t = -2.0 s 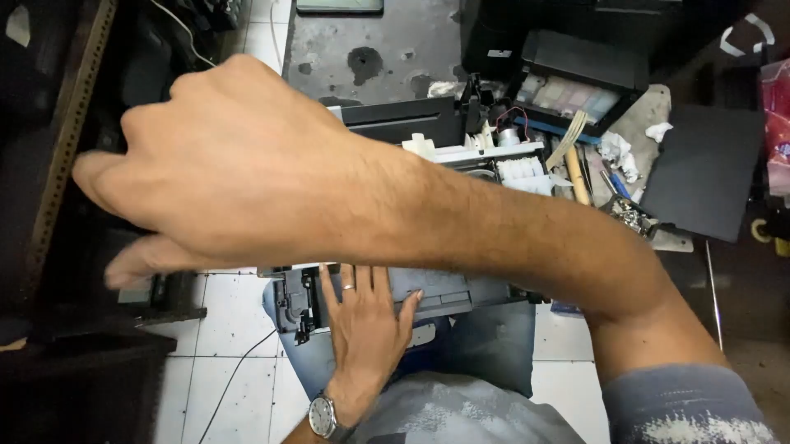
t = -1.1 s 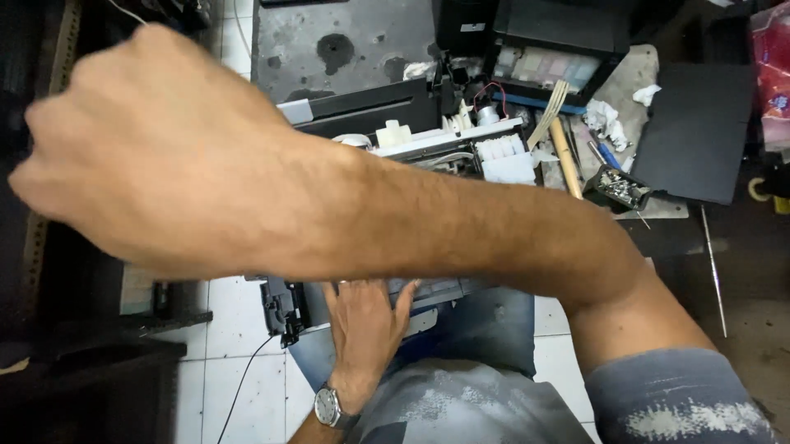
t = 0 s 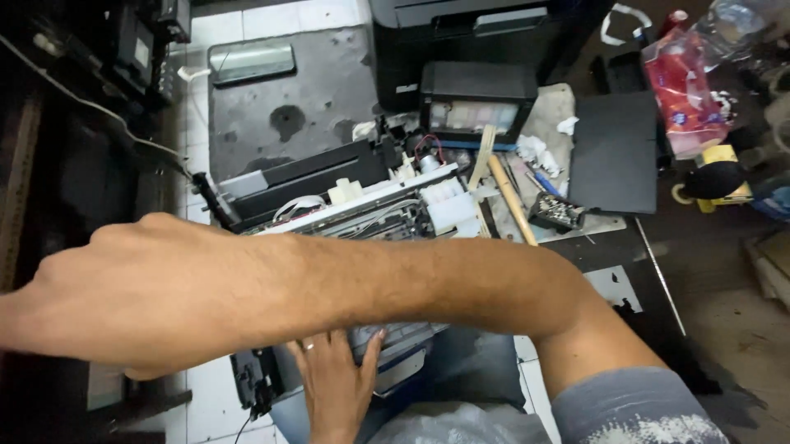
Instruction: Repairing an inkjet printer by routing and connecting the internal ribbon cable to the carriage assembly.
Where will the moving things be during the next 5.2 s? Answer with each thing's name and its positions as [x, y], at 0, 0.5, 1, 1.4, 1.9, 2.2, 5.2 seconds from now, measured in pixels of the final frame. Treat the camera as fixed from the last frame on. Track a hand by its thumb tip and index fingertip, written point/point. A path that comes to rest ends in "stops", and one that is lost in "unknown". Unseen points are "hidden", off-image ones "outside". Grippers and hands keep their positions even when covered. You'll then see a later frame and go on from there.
long black-handled screwdriver: hidden hidden [675, 244] [638, 219] [595, 195] [594, 194] [580, 192]
left hand: [380, 335]/[342, 314] [375, 339]/[333, 307] [374, 316]/[357, 279] [367, 287]/[374, 266] [372, 286]/[372, 269] [375, 297]/[373, 271] unknown
right hand: [134, 297]/[10, 334] [139, 329]/[30, 299] [727, 291]/[764, 290] [662, 259]/[696, 270] [606, 245]/[622, 244] [607, 242]/[620, 229] [607, 234]/[617, 222]

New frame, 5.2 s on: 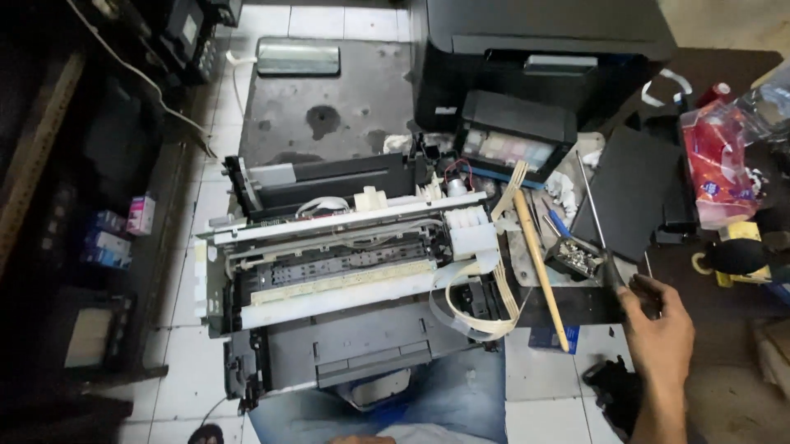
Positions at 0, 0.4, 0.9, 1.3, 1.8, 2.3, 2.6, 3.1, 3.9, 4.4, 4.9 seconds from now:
long black-handled screwdriver: [604, 244] [600, 244] [601, 238] [597, 245] [586, 236] stops
cream ribbon of ink tubes: [507, 302] [507, 302] [507, 302] [507, 302] [507, 302] [499, 314] [488, 279] [483, 290] [484, 302] [496, 274] [492, 280]
right hand: [624, 291]/[635, 281] [619, 292]/[634, 281] [620, 285]/[635, 273] [606, 287]/[625, 271] [602, 317]/[614, 296] [516, 304]/[516, 288] [504, 288]/[503, 267] [506, 294]/[495, 282] [489, 315]/[489, 297] [506, 273]/[503, 265] [502, 280]/[503, 261]

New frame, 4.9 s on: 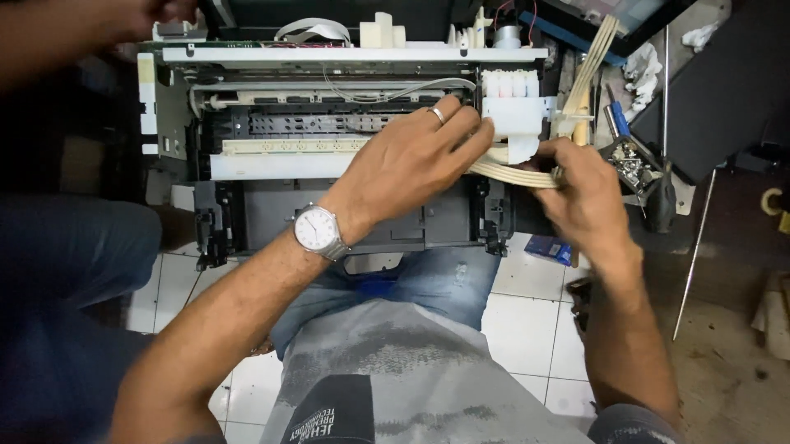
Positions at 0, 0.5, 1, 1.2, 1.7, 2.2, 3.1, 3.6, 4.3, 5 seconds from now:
cream ribbon of ink tubes: [518, 176] [501, 171] [491, 165] [489, 163] [487, 169] [467, 169] [449, 168] [404, 165] [339, 163] [417, 174]
white print head carriage: [512, 105] [512, 105] [512, 105] [512, 105] [506, 106] [472, 107] [339, 110] [327, 110] [256, 110] [247, 104]
left hand: [453, 131]/[486, 124] [456, 118]/[484, 117] [453, 116]/[484, 102] [432, 137]/[459, 126] [422, 167]/[429, 141] [400, 163]/[386, 154] [321, 169]/[304, 123] [292, 215]/[280, 177] [200, 231]/[195, 213] [288, 177]/[290, 137]
right hand: [529, 178]/[539, 155] [509, 178]/[532, 169] [511, 173]/[520, 167] [516, 182]/[523, 161] [535, 128]/[542, 97] [494, 135]/[501, 100] [490, 138]/[478, 117] [427, 164]/[427, 147] [327, 156]/[308, 132] [543, 185]/[520, 143]

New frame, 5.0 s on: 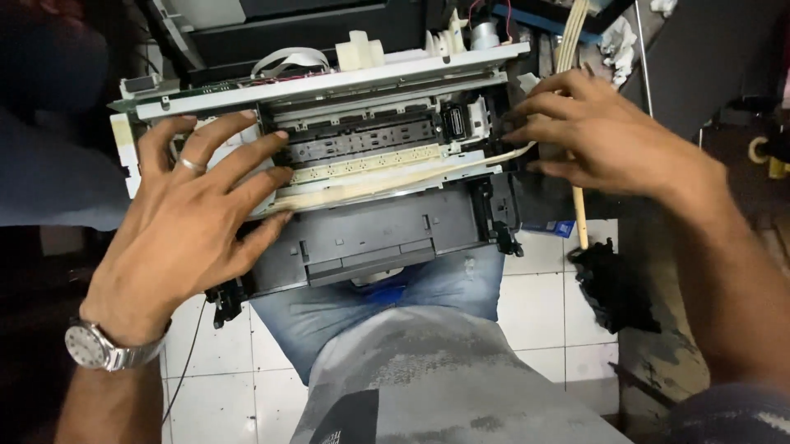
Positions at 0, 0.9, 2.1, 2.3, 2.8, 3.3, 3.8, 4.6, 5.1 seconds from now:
cream ribbon of ink tubes: [413, 180] [381, 176] [427, 160] [422, 160] [404, 160] [402, 146] [400, 147] [399, 158] [401, 156]
white print head carriage: [235, 148] [194, 160] [188, 162] stops
left hand: [289, 214]/[284, 173] [245, 212]/[227, 179] [373, 194]/[365, 173] [377, 190]/[368, 171] [370, 190]/[366, 181] [371, 179]/[364, 158] [378, 180]/[372, 149] [379, 180]/[369, 155] [390, 177]/[373, 148]
right hand: [543, 172]/[513, 135] [516, 158]/[516, 140] [482, 165]/[493, 133] [469, 174]/[472, 136] [429, 177]/[429, 157] [409, 169]/[405, 139] [400, 173]/[403, 154] [399, 185]/[400, 158] [407, 179]/[408, 159]

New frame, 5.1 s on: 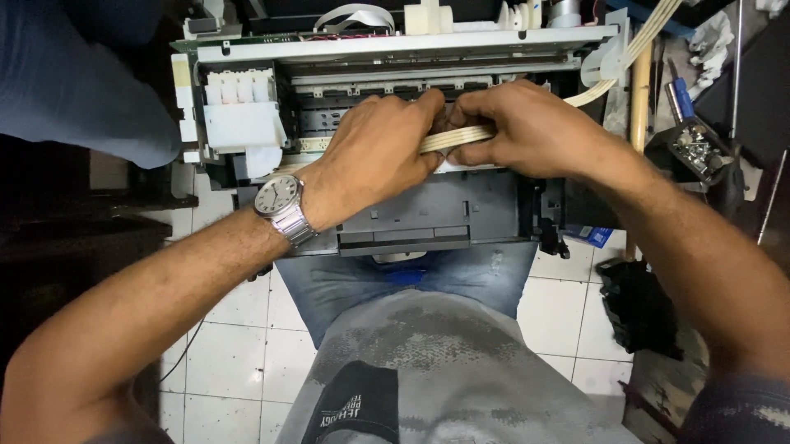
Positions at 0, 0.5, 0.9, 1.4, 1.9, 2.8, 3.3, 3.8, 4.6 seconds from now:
cream ribbon of ink tubes: [454, 137] [455, 130] [456, 134] [458, 139] [443, 153] [462, 159] [469, 154] [486, 151] [452, 154]
left hand: [438, 157]/[426, 125] [435, 158]/[425, 123] [426, 163]/[421, 130] [425, 163]/[432, 131] [404, 153]/[434, 145] [409, 153]/[431, 158] [405, 158]/[446, 158] [414, 155]/[437, 161] [410, 161]/[427, 153]
right hand: [456, 161]/[461, 141] [455, 152]/[466, 143] [455, 155]/[464, 135] [474, 156]/[469, 130] [470, 159]/[462, 146] [505, 154]/[495, 144] [505, 158]/[505, 137] [540, 139]/[521, 122] [485, 152]/[488, 142]

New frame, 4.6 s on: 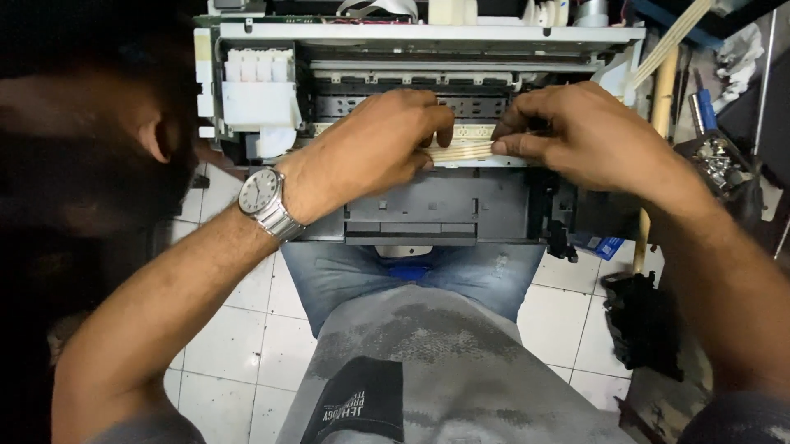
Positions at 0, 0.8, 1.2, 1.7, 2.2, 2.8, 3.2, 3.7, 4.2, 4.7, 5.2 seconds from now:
cream ribbon of ink tubes: [465, 150] [507, 142] [520, 135] [523, 131] [525, 129] [534, 129] [535, 132] [524, 134] [514, 136] [486, 142] [483, 144]
black external ink tank: [704, 15] [704, 15] [704, 15] [704, 15] [704, 15] outside [787, 5] [773, 73] [716, 66] stops
right hand: [498, 151]/[502, 141] [574, 111]/[582, 100] [608, 114]/[614, 104] [637, 135]/[646, 115] [690, 77]/[683, 14] [757, 9]/outside [716, 48]/outside [652, 130]/outside [623, 171]/outside [560, 135]/[534, 119] [529, 147]/[528, 137]

